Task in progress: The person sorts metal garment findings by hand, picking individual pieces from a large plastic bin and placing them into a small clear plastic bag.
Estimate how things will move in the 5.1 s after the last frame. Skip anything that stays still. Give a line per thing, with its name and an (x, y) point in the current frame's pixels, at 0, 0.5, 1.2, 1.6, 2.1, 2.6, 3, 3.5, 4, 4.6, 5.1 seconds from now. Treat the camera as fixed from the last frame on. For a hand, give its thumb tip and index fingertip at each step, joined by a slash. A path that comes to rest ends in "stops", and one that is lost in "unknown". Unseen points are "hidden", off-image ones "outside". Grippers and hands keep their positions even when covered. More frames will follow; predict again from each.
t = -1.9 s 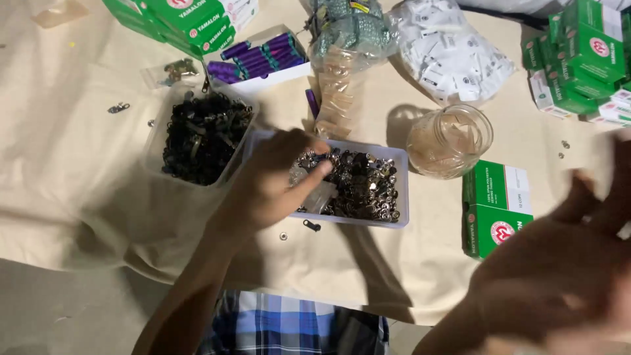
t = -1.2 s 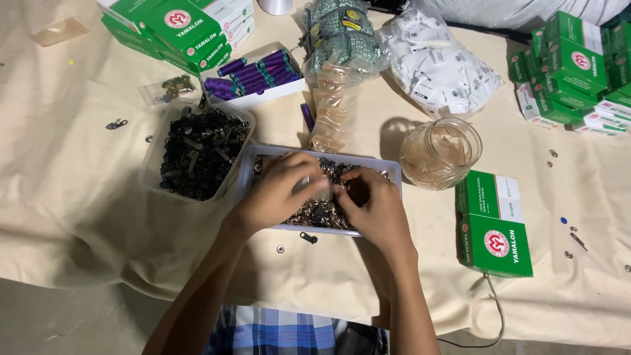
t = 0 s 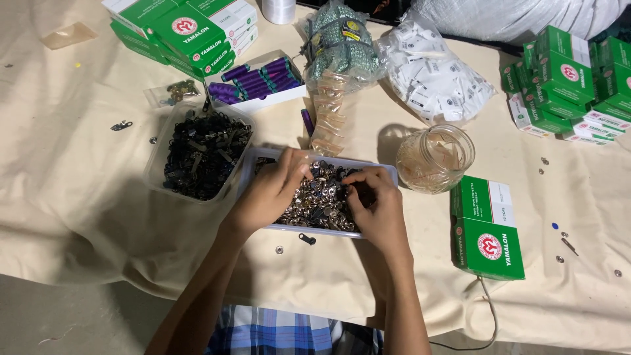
small clear plastic bag: (305, 163) (301, 172) (308, 187) (321, 174) (323, 171) (320, 164) (320, 171) (327, 167) (316, 158) (316, 162) (319, 155)
small metal garment finding: hidden hidden (333, 198) (340, 182) (346, 174) hidden hidden hidden hidden hidden hidden
left hand: (304, 168)/(307, 154) (309, 175)/(302, 164) (310, 196)/(312, 181) (328, 180)/(333, 167) (342, 168)/(348, 163) (343, 178)/(351, 159) (338, 187)/(352, 153) (339, 181)/(349, 173) (329, 163)/(334, 146) (324, 177)/(328, 153) (316, 168)/(328, 145)
right hand: (351, 191)/(343, 181) (348, 195)/(341, 185) (335, 204)/(332, 194) (344, 187)/(347, 174) (337, 183)/(345, 171) (338, 180)/(339, 169) (341, 176)/(336, 163) (347, 174)/(347, 167) (336, 189)/(334, 175) (339, 196)/(332, 186) (338, 195)/(335, 185)

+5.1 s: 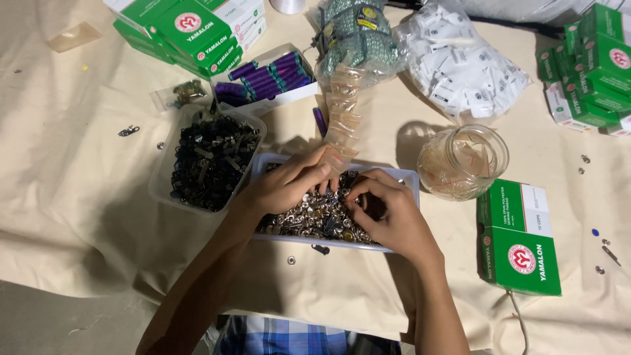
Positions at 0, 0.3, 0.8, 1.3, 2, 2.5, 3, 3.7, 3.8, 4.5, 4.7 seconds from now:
small clear plastic bag: (332, 163) (337, 181) (332, 189) (334, 185) (322, 161) (313, 147) (305, 144) stops
small metal garment finding: hidden (367, 179) (356, 188) hidden hidden hidden hidden hidden hidden hidden hidden
left hand: (330, 177)/(343, 151) (343, 190)/(354, 175) (343, 200)/(351, 184) (343, 193)/(348, 185) (327, 171)/(325, 133) (326, 148)/(330, 135) (317, 142)/(321, 127) (309, 135)/(320, 127) stops
right hand: (353, 206)/(350, 196) (371, 186)/(375, 179) (360, 195)/(362, 186) (361, 194)/(358, 191) (347, 212)/(343, 198) (332, 217)/(331, 188) (285, 222)/(281, 201) (306, 221)/(303, 210) (292, 224)/(289, 210) (296, 206)/(295, 203) (298, 210)/(292, 200)

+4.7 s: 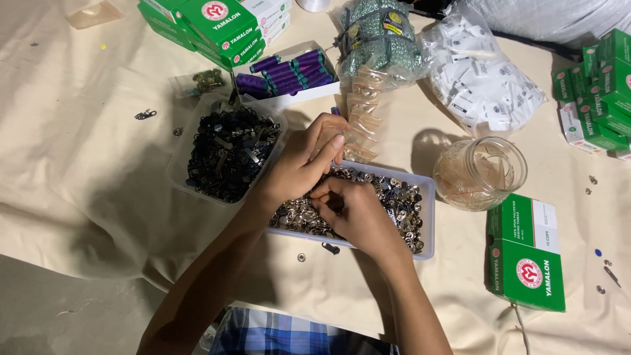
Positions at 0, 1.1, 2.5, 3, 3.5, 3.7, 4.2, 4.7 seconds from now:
small clear plastic bag: (332, 138) (334, 138) (347, 184) (341, 151) (337, 141) (333, 138) (330, 136) (349, 177)
left hand: (339, 134)/(349, 125) (340, 136)/(352, 123) (363, 198)/(374, 172) (351, 150)/(362, 153) (344, 141)/(358, 149) (340, 137)/(355, 141) (338, 137)/(354, 129) (366, 186)/(375, 172)
right hand: (318, 207)/(312, 198) (313, 223)/(306, 214) (375, 182)/(372, 171) (359, 189)/(362, 183) (300, 222)/(299, 216) (314, 210)/(312, 200) (288, 223)/(285, 219) (395, 185)/(391, 182)

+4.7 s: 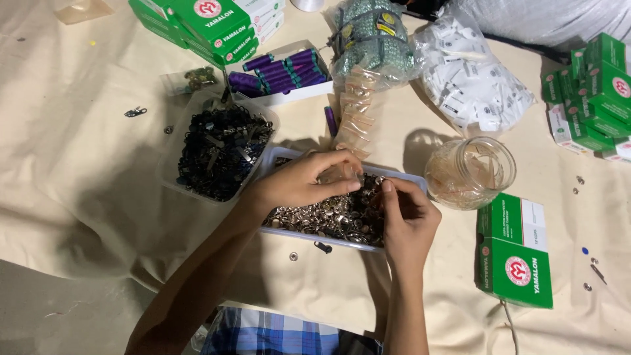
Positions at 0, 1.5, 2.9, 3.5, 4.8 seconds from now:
small clear plastic bag: (340, 175) (339, 174) (333, 164) (333, 154) (291, 119)
left hand: (357, 183)/(366, 170) (355, 194)/(356, 170) (339, 169)/(333, 166) (352, 167)/(343, 150) (300, 114)/(299, 104)
right hand: (386, 183)/(382, 180) (380, 194)/(371, 188) (389, 193)/(385, 184) (394, 191)/(390, 183) (306, 174)/(305, 170)

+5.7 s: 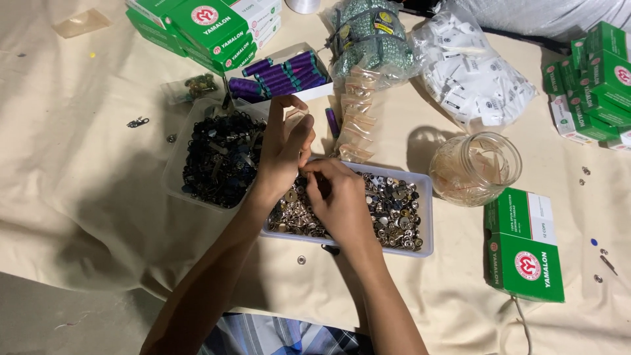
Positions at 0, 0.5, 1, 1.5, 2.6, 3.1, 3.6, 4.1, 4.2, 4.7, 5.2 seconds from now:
small clear plastic bag: (296, 122) (319, 151) (326, 155) (321, 151) (340, 170) (340, 189) (341, 188) (315, 141) stops
small metal garment finding: hidden hidden hidden (355, 166) (362, 180) (351, 186) hidden hidden hidden hidden hidden
left hand: (307, 118)/(305, 109) (344, 151)/(346, 143) (347, 157)/(350, 152) (340, 151)/(344, 150) (357, 181)/(363, 158) (353, 199)/(358, 186) (352, 201)/(358, 185) (344, 141)/(331, 140) (343, 143)/(325, 132) (339, 144)/(329, 122) (337, 140)/(326, 118)
right hand: (309, 178)/(300, 169) (341, 164)/(347, 151) (353, 169)/(364, 154) (359, 170)/(359, 161) (366, 184)/(365, 178) (358, 192)/(357, 182) (367, 192)/(359, 181) (334, 203)/(332, 198) (328, 209)/(327, 204) (327, 212)/(327, 202) (315, 211)/(314, 203)

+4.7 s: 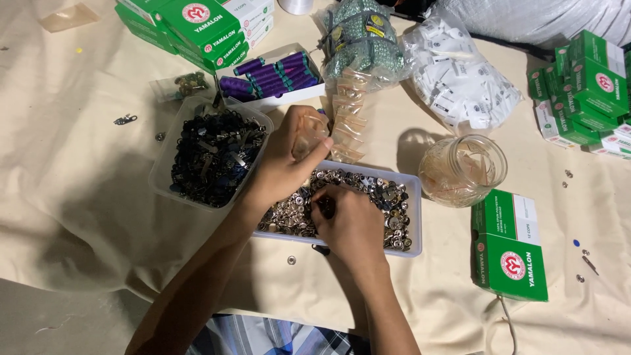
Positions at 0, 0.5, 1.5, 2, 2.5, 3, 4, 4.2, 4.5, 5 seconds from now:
small clear plastic bag: (310, 137) (308, 137) (328, 157) (328, 151) (306, 133) (316, 139) (337, 183) (338, 185) (338, 173) (338, 188)
left hand: (328, 144)/(319, 122) (327, 140)/(316, 117) (346, 170)/(345, 140) (344, 165)/(341, 142) (323, 133)/(318, 118) (324, 142)/(321, 120) (347, 200)/(348, 176) (349, 202)/(350, 177) (349, 189)/(345, 165) (348, 208)/(351, 178)
right hand: (317, 212)/(317, 202) (305, 211)/(304, 203) (384, 177)/(383, 175) (368, 177)/(361, 170) (312, 200)/(312, 186) (316, 198)/(311, 191) (369, 189)/(370, 180) (370, 186)/(370, 173) (358, 212)/(357, 202) (377, 198)/(375, 195)

